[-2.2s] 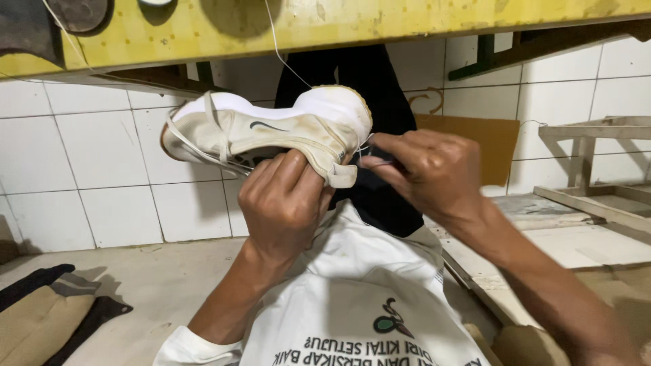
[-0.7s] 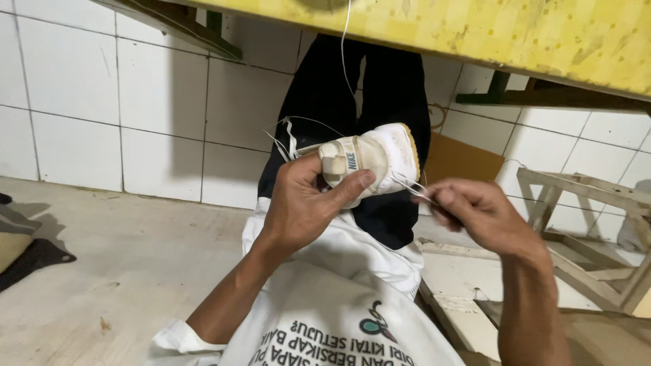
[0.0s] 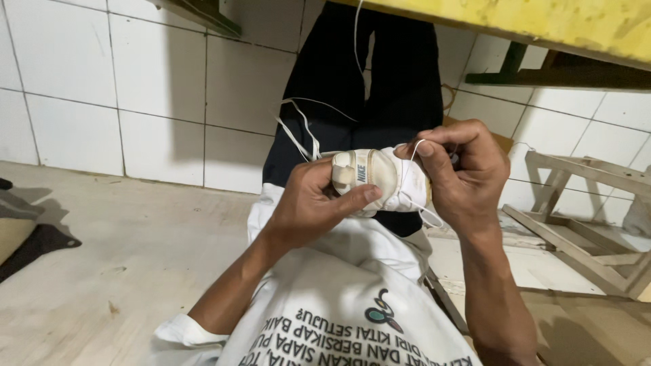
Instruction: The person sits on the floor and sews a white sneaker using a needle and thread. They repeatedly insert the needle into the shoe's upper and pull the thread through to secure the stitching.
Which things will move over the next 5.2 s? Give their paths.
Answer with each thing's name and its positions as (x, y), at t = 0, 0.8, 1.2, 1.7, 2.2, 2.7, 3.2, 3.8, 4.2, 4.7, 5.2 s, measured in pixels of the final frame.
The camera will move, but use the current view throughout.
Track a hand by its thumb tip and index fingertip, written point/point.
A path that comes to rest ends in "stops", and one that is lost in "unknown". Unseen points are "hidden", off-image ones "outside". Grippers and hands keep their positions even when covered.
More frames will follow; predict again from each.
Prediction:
white Nike sneaker: (374, 181) (358, 194) (370, 193) (372, 193) (337, 116) (301, 130) (305, 133) (393, 147) (421, 173) (413, 166) (415, 164)
dark-handled sewing awl: (454, 160) (434, 185) (449, 186) (446, 168) (483, 164) (419, 197) (459, 172) (444, 219) (506, 234) (474, 216) (467, 202)
white sewing thread: (415, 163) (396, 173) (411, 169) (409, 162) (428, 142) (370, 171) (395, 153) (327, 102) stops
left hand: (377, 191)/(373, 187) (316, 145)/(290, 157) (314, 138)/(297, 134) (302, 186)/(302, 170) (361, 156)/(342, 151) (332, 159)/(319, 161) (328, 153)/(321, 159) (412, 179)/(413, 167) (428, 202)/(437, 186) (422, 195)/(430, 179) (425, 194)/(434, 176)
right hand: (421, 144)/(429, 142) (403, 167)/(414, 167) (419, 161)/(426, 159) (412, 154)/(414, 148) (449, 147)/(453, 146) (395, 187)/(384, 182) (434, 162)/(436, 146) (440, 221)/(447, 195) (488, 237)/(489, 209) (466, 223)/(457, 196) (469, 216)/(457, 194)

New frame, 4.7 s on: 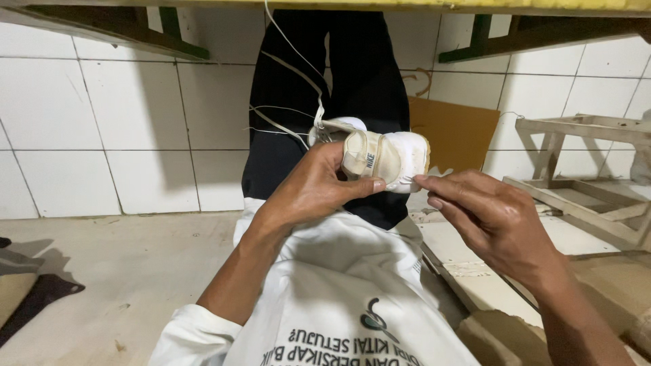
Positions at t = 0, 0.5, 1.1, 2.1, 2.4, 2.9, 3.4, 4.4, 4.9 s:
white Nike sneaker: (371, 156) (373, 154) (375, 146) (375, 143) (375, 143) (376, 143) (374, 144) (309, 194) (313, 183)
dark-handled sewing awl: (439, 195) (434, 182) (438, 176) (458, 178) (461, 178) (461, 177) (445, 180) (378, 205) (389, 192)
white sewing thread: (285, 110) (285, 110) (285, 110) (285, 110) (285, 110) (285, 110) (285, 110) (285, 110) (393, 157)
left hand: (385, 184)/(391, 165) (387, 181)/(394, 162) (389, 175)/(399, 157) (391, 171)/(403, 164) (391, 172)/(404, 159) (391, 172)/(401, 162) (398, 180)/(409, 173) (350, 216)/(343, 207) (278, 173)/(280, 169)
right hand: (434, 205)/(418, 178) (439, 196)/(421, 176) (442, 188)/(424, 168) (438, 182)/(429, 165) (441, 177)/(430, 164) (439, 178)/(430, 163) (452, 186)/(441, 178) (377, 202)/(373, 196) (370, 189)/(368, 182)

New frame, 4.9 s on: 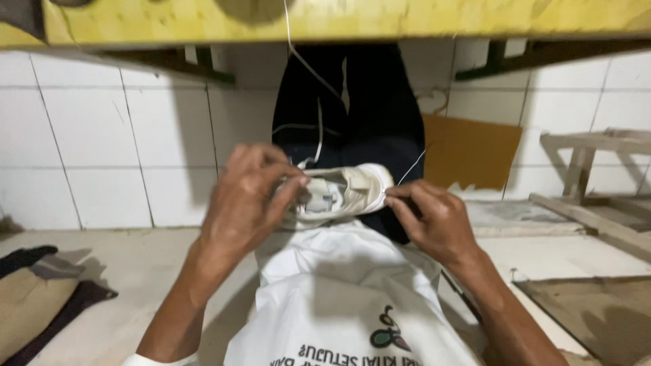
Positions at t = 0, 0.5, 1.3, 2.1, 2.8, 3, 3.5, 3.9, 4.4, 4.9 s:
white Nike sneaker: (334, 193) (344, 184) (336, 190) (336, 177) (334, 195) (331, 194) (379, 158) (367, 147) (374, 127) (385, 131)
dark-handled sewing awl: (407, 202) (412, 194) (404, 195) (398, 192) hidden hidden hidden (415, 161) (434, 141) (433, 152)
white sewing thread: (410, 169) (301, 120) (268, 153) (285, 123) (280, 127) (278, 125) (281, 129) (291, 124) (322, 122) (289, 114)
left hand: (302, 184)/(303, 181) (313, 182)/(320, 187) (371, 203)/(373, 178) (340, 188)/(354, 167) (352, 204)/(351, 203) (351, 201)/(349, 202) (405, 178)/(417, 163) (373, 159)/(384, 142) (303, 117)/(305, 131) (379, 122)/(352, 140)
right hand: (388, 199)/(386, 193) (392, 191)/(390, 185) (382, 193)/(383, 192) (374, 190)/(377, 190) (377, 204)/(369, 197) (380, 199)/(363, 175) (436, 174)/(444, 131) (397, 162)/(405, 130) (402, 138)/(415, 107) (409, 148)/(424, 117)

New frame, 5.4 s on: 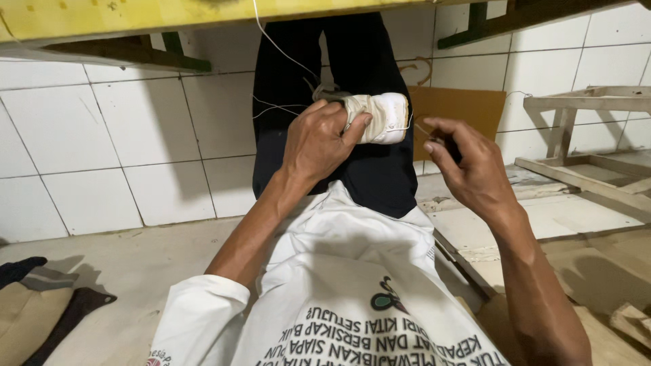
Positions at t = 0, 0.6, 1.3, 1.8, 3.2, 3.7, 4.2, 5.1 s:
white Nike sneaker: (371, 117) (369, 117) (371, 120) (376, 121) (294, 138) (301, 144) (285, 160) (342, 186)
dark-handled sewing awl: (442, 142) (426, 136) (441, 142) (469, 154) hidden (442, 158) (387, 177) (417, 172)
white sewing thread: (277, 107) (272, 107) (398, 134) (411, 138) (436, 138) (373, 154) (354, 146) (371, 197)
left hand: (367, 119)/(339, 138) (364, 117)/(339, 139) (369, 123)/(337, 145) (372, 122)/(339, 146) (251, 135)/(275, 123) (263, 131)/(287, 135) (242, 144)/(266, 153) (335, 184)/(338, 191)
right hand: (428, 142)/(423, 122) (407, 134)/(405, 126) (420, 140)/(424, 135) (447, 151)/(454, 146) (604, 128)/(595, 128) (418, 146)/(421, 140) (361, 172)/(342, 166) (375, 161)/(387, 160)

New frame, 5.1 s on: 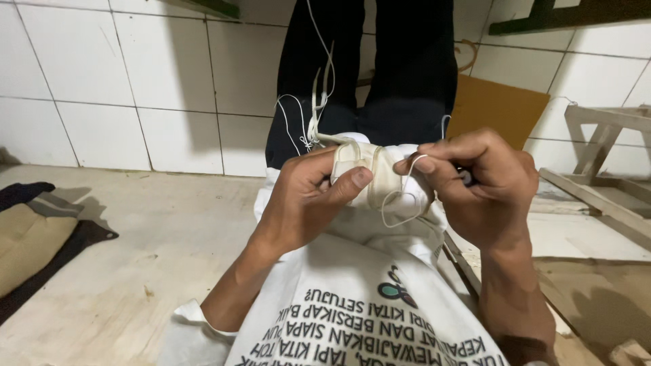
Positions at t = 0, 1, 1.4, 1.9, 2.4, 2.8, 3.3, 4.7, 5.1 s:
white Nike sneaker: (374, 175) (338, 180) (336, 170) (358, 176) (354, 175) (294, 135) (293, 129) (310, 134) (311, 134)
dark-handled sewing awl: (463, 176) (427, 183) (416, 175) (446, 183) (448, 190) (397, 163) (400, 212) (349, 149) (351, 149)
white sewing thread: (405, 193) (389, 168) (380, 161) (408, 159) (405, 178) (357, 151) (298, 90) stops
left hand: (368, 171)/(367, 179) (271, 54)/(280, 85) (292, 68)/(292, 97) (302, 81)/(304, 97) (362, 208)/(361, 190) (313, 162)/(305, 156) (313, 152)/(320, 146) (311, 147)/(309, 128) (312, 148)/(316, 128)
right hand: (417, 154)/(431, 156) (387, 161)/(397, 163) (373, 154)/(389, 154) (409, 162)/(419, 163) (414, 180)/(427, 173) (368, 150)/(363, 146) (386, 211)/(393, 190) (347, 153)/(337, 138) (349, 154)/(338, 139)

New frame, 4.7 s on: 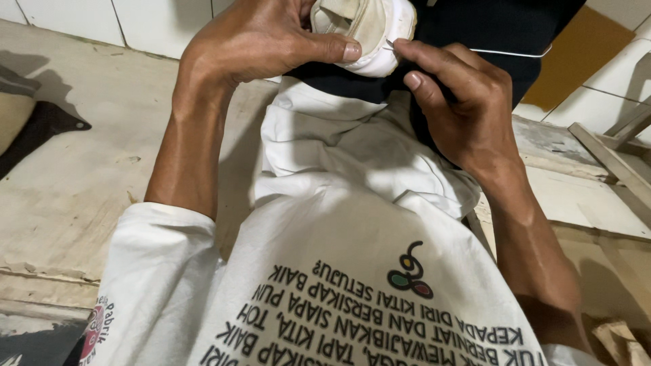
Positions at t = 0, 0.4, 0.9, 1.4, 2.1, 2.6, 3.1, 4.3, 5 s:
white Nike sneaker: (361, 28) (362, 29) outside (555, 87) (545, 63) (539, 54) (533, 60) (513, 74) (481, 49)
dark-handled sewing awl: (415, 65) (416, 64) (550, 106) outside outside outside (626, 138) (585, 147) (555, 126)
left hand: (360, 51)/(359, 17) (360, 54)/(371, 19) (455, 71)/(475, 30) (567, 135)/(579, 104) (554, 112)/(574, 72) (547, 105)/(577, 62) (540, 111)/(561, 75) (531, 138)/(546, 115) (521, 135)/(517, 126)
right hand: (409, 71)/(401, 43) (411, 73)/(402, 45) (513, 103)/(521, 55) (625, 172)/(617, 125) (607, 150)/(623, 99) (612, 137)/(627, 101) (607, 145)/(603, 106) (579, 158)/(580, 139) (571, 146)/(559, 126)

